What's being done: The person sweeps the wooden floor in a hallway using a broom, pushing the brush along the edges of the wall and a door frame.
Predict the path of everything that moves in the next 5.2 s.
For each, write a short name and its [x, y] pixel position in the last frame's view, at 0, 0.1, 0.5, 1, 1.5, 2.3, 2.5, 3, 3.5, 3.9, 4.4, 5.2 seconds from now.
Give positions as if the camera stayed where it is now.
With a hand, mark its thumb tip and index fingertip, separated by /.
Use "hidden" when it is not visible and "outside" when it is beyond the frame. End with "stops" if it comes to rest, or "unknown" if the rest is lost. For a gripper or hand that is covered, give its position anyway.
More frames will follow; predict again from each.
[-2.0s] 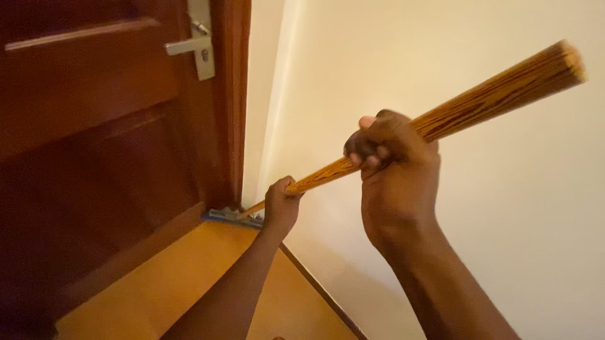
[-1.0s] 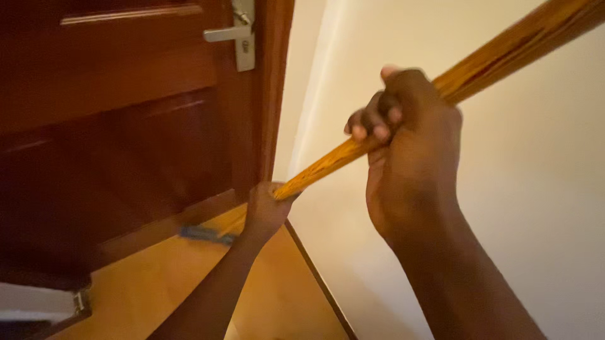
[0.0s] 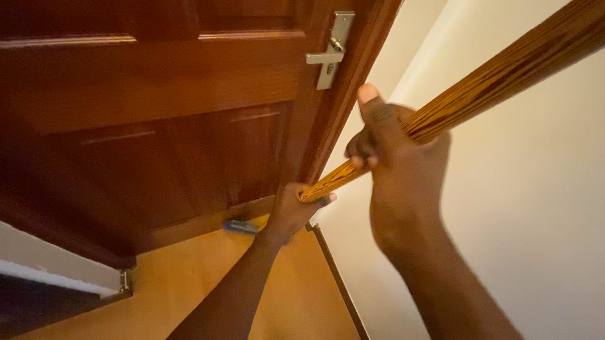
wooden-handled broom with blue brush: [320, 189] [300, 195] [248, 206] [224, 192] [191, 219] [186, 222] [190, 214] [194, 216] [206, 218] [228, 222] [251, 218] [291, 252]
left hand: [333, 198]/[316, 211] [321, 200]/[306, 214] [262, 215]/[256, 213] [258, 198]/[250, 213] [226, 218]/[215, 224] [217, 225]/[209, 230] [223, 215]/[210, 225] [230, 218]/[228, 215] [238, 217]/[230, 221] [251, 229]/[250, 224] [267, 227]/[262, 231] [281, 259]/[276, 257]
right hand: [364, 97]/[379, 148] [321, 111]/[332, 166] [278, 116]/[285, 142] [207, 107]/[214, 145] [201, 125]/[213, 156] [190, 131]/[197, 166] [205, 112]/[212, 143] [159, 129]/[174, 165] [227, 110]/[238, 140] [193, 160]/[206, 198] [271, 140]/[283, 171] [348, 201]/[353, 218]

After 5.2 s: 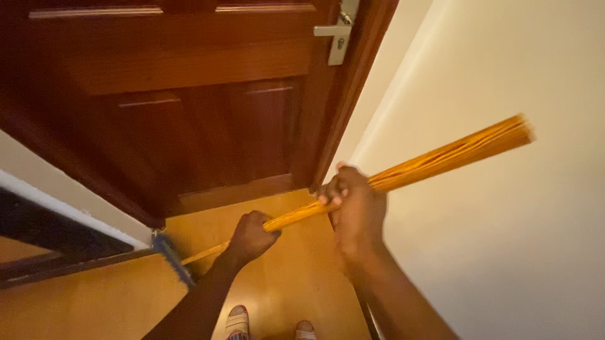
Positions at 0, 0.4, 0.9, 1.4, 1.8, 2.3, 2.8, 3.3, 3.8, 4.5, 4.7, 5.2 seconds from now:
wooden-handled broom with blue brush: [285, 220] [344, 196] [282, 233] [307, 207] [255, 227] [253, 226] [355, 236] [315, 243] [390, 252] [313, 268] [321, 265] [406, 256]
left hand: [279, 231]/[275, 229] [349, 202]/[337, 210] [281, 239]/[273, 238] [317, 219]/[308, 224] [263, 237]/[257, 235] [264, 235]/[257, 229] [372, 249]/[348, 254] [315, 251]/[307, 250] [387, 245]/[372, 257] [301, 271]/[295, 267] [308, 269]/[302, 268] [415, 261]/[393, 262]
right hand: [339, 166]/[342, 183] [386, 117]/[393, 149] [314, 170]/[316, 190] [344, 123]/[343, 144] [283, 161]/[282, 177] [304, 148]/[312, 176] [400, 177]/[398, 194] [388, 190]/[385, 206] [507, 189]/[508, 224] [381, 224]/[377, 244] [410, 215]/[413, 241] [457, 207]/[451, 241]

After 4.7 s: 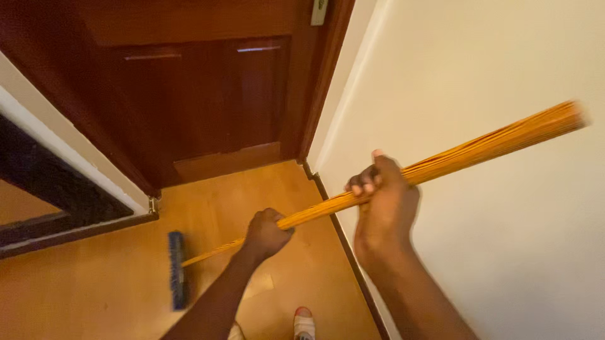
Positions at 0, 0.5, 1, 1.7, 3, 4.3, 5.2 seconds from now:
wooden-handled broom with blue brush: [299, 218] [380, 203] [330, 199] [326, 205] [325, 213] outside [440, 295]
left hand: [291, 230]/[286, 229] [395, 218]/[374, 221] [333, 212]/[318, 212] [332, 220]/[320, 223] [328, 226]/[323, 228] outside [412, 291]/[406, 289]
right hand: [379, 153]/[380, 178] [417, 133]/[411, 167] [375, 119]/[381, 145] [398, 121]/[396, 148] [409, 131]/[411, 169] outside [575, 295]/[574, 327]

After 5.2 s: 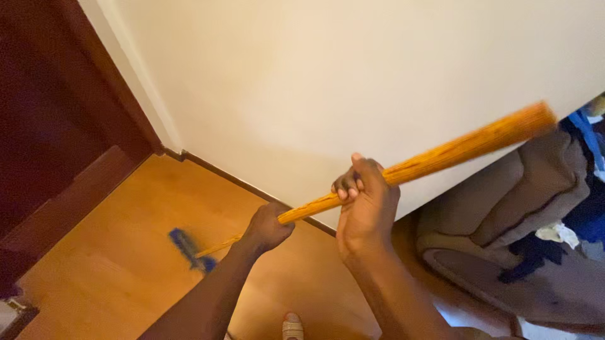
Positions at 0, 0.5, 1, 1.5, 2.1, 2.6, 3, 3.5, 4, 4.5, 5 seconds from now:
wooden-handled broom with blue brush: [299, 213] [296, 186] [231, 239] [218, 206] [236, 217] [229, 204] [250, 182] [280, 161] [251, 189] [234, 159] [132, 243]
left hand: [293, 219]/[289, 221] [303, 193]/[295, 200] [232, 250]/[226, 244] [244, 205]/[238, 215] [266, 217]/[253, 228] [257, 199]/[250, 211] [277, 181]/[267, 196] [291, 165]/[282, 177] [252, 199]/[242, 203] [256, 168]/[249, 176] [155, 249]/[153, 249]
right hand: [358, 155]/[366, 181] [332, 126]/[336, 166] [280, 183]/[289, 207] [237, 117]/[263, 160] [258, 146]/[268, 179] [236, 132]/[265, 166] [263, 94]/[292, 136] [309, 72]/[322, 125] [301, 97]/[310, 125] [210, 61]/[240, 102] [139, 158]/[155, 181]

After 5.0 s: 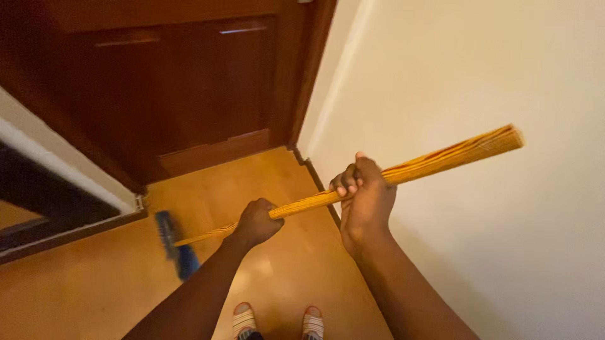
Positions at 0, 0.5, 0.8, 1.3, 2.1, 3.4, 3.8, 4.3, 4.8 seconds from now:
wooden-handled broom with blue brush: [288, 210] [286, 195] [209, 239] [161, 256] [140, 275] outside outside outside outside
left hand: [281, 220]/[278, 219] [292, 209]/[288, 210] [215, 245]/[211, 242] [187, 258]/[186, 256] [163, 270]/[158, 268] outside outside outside outside
right hand: [360, 156]/[365, 180] [358, 76]/[369, 113] [258, 169]/[257, 179] [195, 160]/[209, 197] [164, 216]/[171, 242] outside outside outside outside

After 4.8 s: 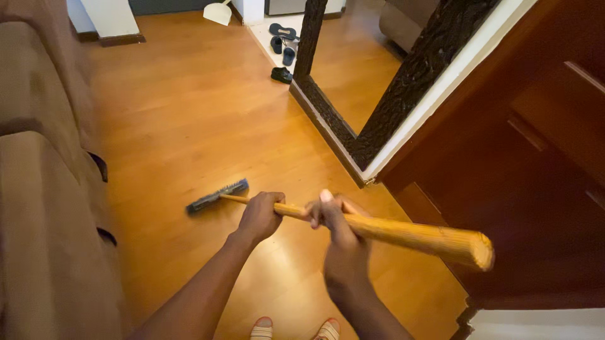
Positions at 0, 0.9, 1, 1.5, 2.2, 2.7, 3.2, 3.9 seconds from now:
wooden-handled broom with blue brush: [291, 211] [262, 251] [252, 245] [268, 248] [296, 224] [325, 213] [342, 212] [250, 292]
left hand: [279, 210]/[278, 210] [258, 242]/[260, 240] [246, 234]/[251, 232] [260, 245]/[265, 228] [267, 234]/[262, 212] [295, 231]/[285, 209] [319, 229]/[301, 200] [238, 267]/[242, 272]
right hand: [327, 195]/[324, 224] [285, 268]/[285, 293] [266, 268]/[267, 287] [282, 265]/[279, 283] [320, 232]/[316, 250] [353, 210]/[347, 233] [373, 185]/[377, 207] [334, 178]/[358, 192]

